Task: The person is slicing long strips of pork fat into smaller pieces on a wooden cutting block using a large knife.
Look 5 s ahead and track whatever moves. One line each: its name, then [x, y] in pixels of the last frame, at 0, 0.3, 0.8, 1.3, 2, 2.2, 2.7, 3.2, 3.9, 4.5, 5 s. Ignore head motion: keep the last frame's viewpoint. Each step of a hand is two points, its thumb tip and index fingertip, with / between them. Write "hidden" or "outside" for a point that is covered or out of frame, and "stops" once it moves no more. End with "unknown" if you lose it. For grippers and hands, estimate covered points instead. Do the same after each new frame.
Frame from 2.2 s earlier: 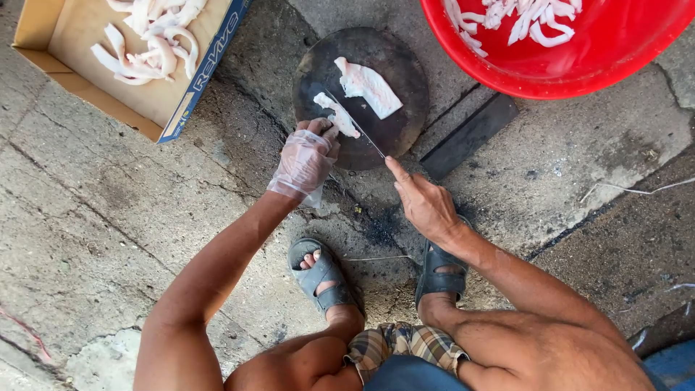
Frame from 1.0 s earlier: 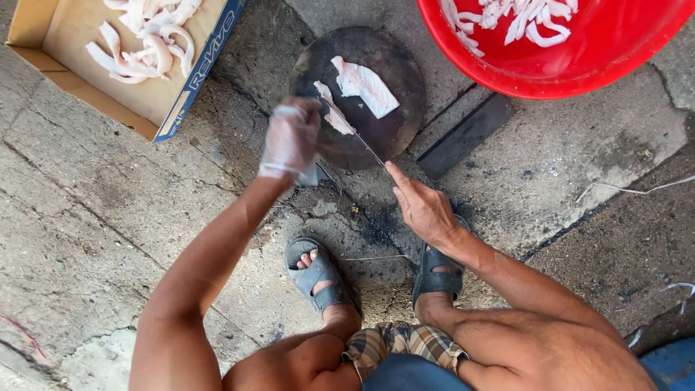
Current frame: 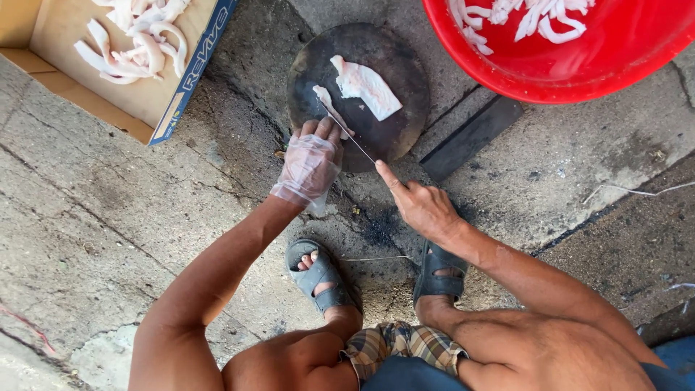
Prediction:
large knife: [354, 140] [325, 109] [387, 164] [397, 161] [398, 156] [403, 157] [406, 161] [420, 158] [429, 131] [397, 147] [392, 139]
narrow ragged piece of pork fat: [331, 111] [331, 111] [331, 111] [382, 135] [351, 139] [345, 135] [477, 82] hidden hidden hidden hidden
wide slab of pork fat: [367, 88] [367, 88] [367, 88] [367, 88] [367, 88] [367, 88] [371, 91] [374, 95] [380, 101] [357, 106] [357, 106]
left hand: [338, 147]/[340, 129] [343, 149]/[344, 129] [338, 125]/[340, 115] [370, 130]/[366, 130] [364, 87]/[355, 114] [345, 134]/[359, 137] [488, 94]/[488, 67] [339, 87]/[372, 66] [388, 108]/[386, 101] [325, 70]/[321, 50] [361, 143]/[367, 118]
right hand: [398, 193]/[379, 164] [375, 165]/[357, 136] [426, 209]/[416, 186] [432, 203]/[428, 182] [432, 207]/[432, 181] [431, 206]/[431, 179] [429, 209]/[431, 182] [442, 209]/[440, 184] [446, 190]/[449, 160] [423, 200]/[412, 175] [428, 199]/[413, 168]

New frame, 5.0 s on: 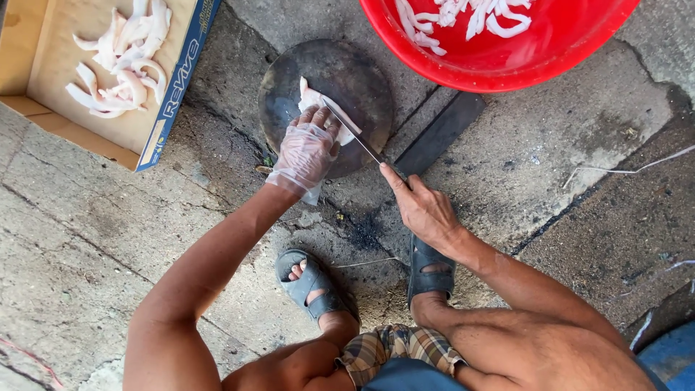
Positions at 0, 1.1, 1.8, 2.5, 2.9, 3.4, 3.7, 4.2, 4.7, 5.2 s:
large knife: [359, 140] [334, 106] [366, 132] [351, 130] [349, 129] [319, 94] [345, 124] [367, 126] [358, 130] [368, 140]
right hand: [401, 195]/[382, 165] [382, 164]/[359, 135] [408, 199]/[392, 169] [399, 197]/[379, 163] [395, 195]/[376, 161] [365, 152]/[345, 120] [390, 185]/[371, 154] [401, 190]/[390, 158] [398, 186]/[384, 158] [410, 198]/[393, 170]

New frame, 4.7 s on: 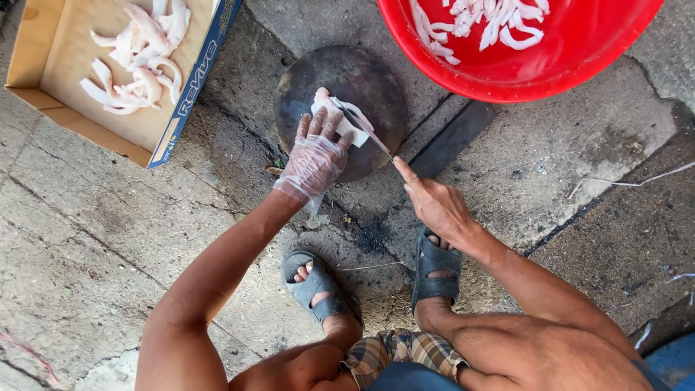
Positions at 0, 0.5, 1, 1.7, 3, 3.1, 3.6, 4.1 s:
large knife: [370, 134] [379, 144] [370, 131] [362, 119] [368, 119] [359, 109] [371, 120] [353, 125]
left hand: [342, 158]/[350, 136] [338, 157]/[348, 136] [338, 157]/[343, 139] [337, 144]/[336, 125] [331, 142]/[325, 109] [330, 142]/[325, 108] [306, 93]/[305, 61] [335, 141]/[338, 120]
right hand: [408, 191]/[395, 162] [419, 203]/[403, 175] [413, 190]/[396, 162] [404, 175]/[389, 144] [405, 174]/[391, 142] [405, 170]/[392, 138] [404, 180]/[402, 144] [399, 182]/[382, 152]

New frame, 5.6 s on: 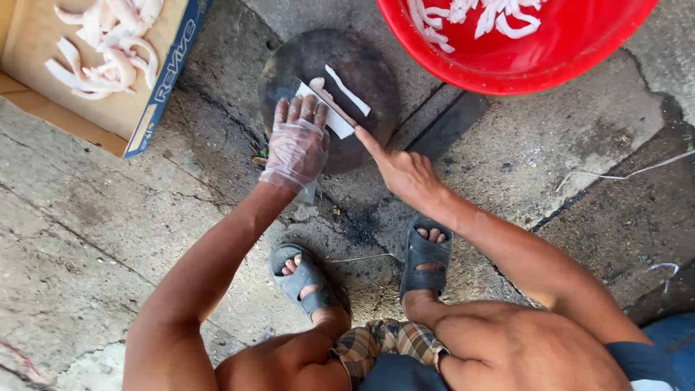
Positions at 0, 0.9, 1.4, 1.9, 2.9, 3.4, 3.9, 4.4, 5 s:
large knife: [331, 106] [368, 108] [363, 133] [377, 154] [399, 131] [378, 127] [351, 131] [350, 129] [346, 123]
thin white strip of pork fat: [347, 91] [347, 91] [347, 91] [354, 98] [161, 14] stops
pinkish strip of pork fat: [323, 90] [335, 80] [330, 82] [334, 81] outside hidden hidden hidden hidden
left hand: [326, 139]/[324, 109] [313, 137]/[318, 124] [337, 128]/[337, 105] [316, 63]/[317, 74] outside/[467, 2] [329, 84]/[325, 73] [322, 145]/[321, 116] [324, 145]/[324, 115] [330, 149]/[328, 123]
right hand: [386, 163]/[360, 132] [404, 166]/[390, 132] [395, 172]/[393, 141] [414, 189]/[414, 170] [426, 174]/[419, 176] [412, 183]/[412, 166] [394, 175]/[377, 150] [394, 173]/[379, 146] [395, 176]/[375, 143]

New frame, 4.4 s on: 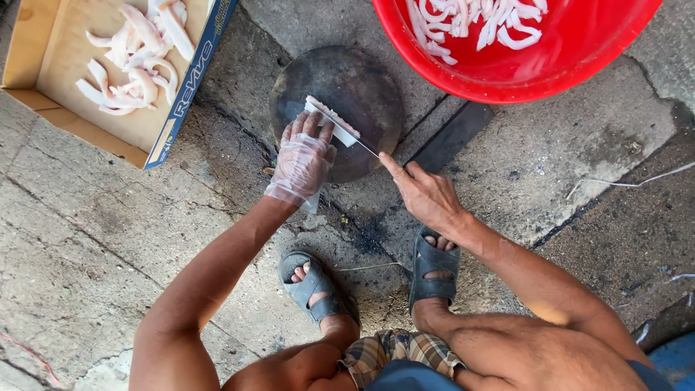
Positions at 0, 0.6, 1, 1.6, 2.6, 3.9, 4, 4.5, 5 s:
large knife: [354, 138] [350, 133] [344, 127] [311, 103] [374, 165] [383, 164] [389, 161] [400, 144] [410, 141]
wide slab of pork fat: [332, 121] [332, 121] [332, 121] [332, 121] [332, 121] [332, 121] [332, 121] [330, 129] [343, 138]
thin pink sliver of pork fat: hidden hidden hidden hidden [365, 152] [462, 13] hidden hidden hidden
left hand: [330, 155]/[330, 125] [336, 158]/[334, 134] [335, 160]/[333, 134] [336, 162]/[334, 133] [333, 159]/[329, 131] [470, 21]/[447, 24] [444, 2]/[432, 18] [340, 153]/[352, 145] [349, 143]/[345, 139]
right hand: [398, 180]/[382, 154] [399, 183]/[378, 151] [395, 178]/[372, 146] [361, 149]/[335, 119] [421, 220]/[404, 193] [424, 212]/[422, 189] [427, 211]/[428, 188] [424, 199]/[425, 175] [430, 202]/[432, 179]

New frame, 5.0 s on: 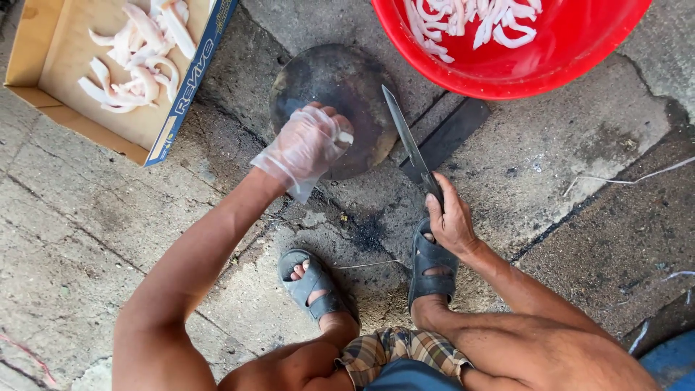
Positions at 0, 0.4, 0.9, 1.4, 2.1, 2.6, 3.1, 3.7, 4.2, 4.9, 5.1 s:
large knife: [408, 138] [397, 131] [363, 141] [363, 145] [367, 152] [370, 154] [366, 151] [340, 114] [375, 153] [385, 156] [396, 147]
wide slab of pork fat: [342, 135] [349, 131] [339, 123] [339, 123] [339, 123] [339, 123] [339, 123] [339, 123] [331, 118] [355, 135] [355, 135]
small scrap of pork fat: hidden hidden hidden hidden hidden hidden hidden [350, 120] [387, 150] [481, 34] [468, 52]
left hand: [348, 139]/[344, 136] [343, 111]/[341, 105] [324, 119]/[323, 115] [345, 159]/[346, 141] [347, 162]/[353, 138] [349, 163]/[350, 140] [351, 168]/[356, 138] [349, 171]/[352, 140] [341, 147]/[338, 146] [432, 47]/[484, 13] [446, 26]/[449, 3]
right hand: [428, 199]/[430, 176] [425, 193]/[424, 169] [397, 198]/[386, 173] [400, 204]/[387, 178] [405, 213]/[390, 182] [403, 214]/[390, 184] [403, 214]/[389, 182] [380, 174]/[365, 144] [416, 203]/[415, 177] [413, 201]/[420, 177] [423, 198]/[423, 176]

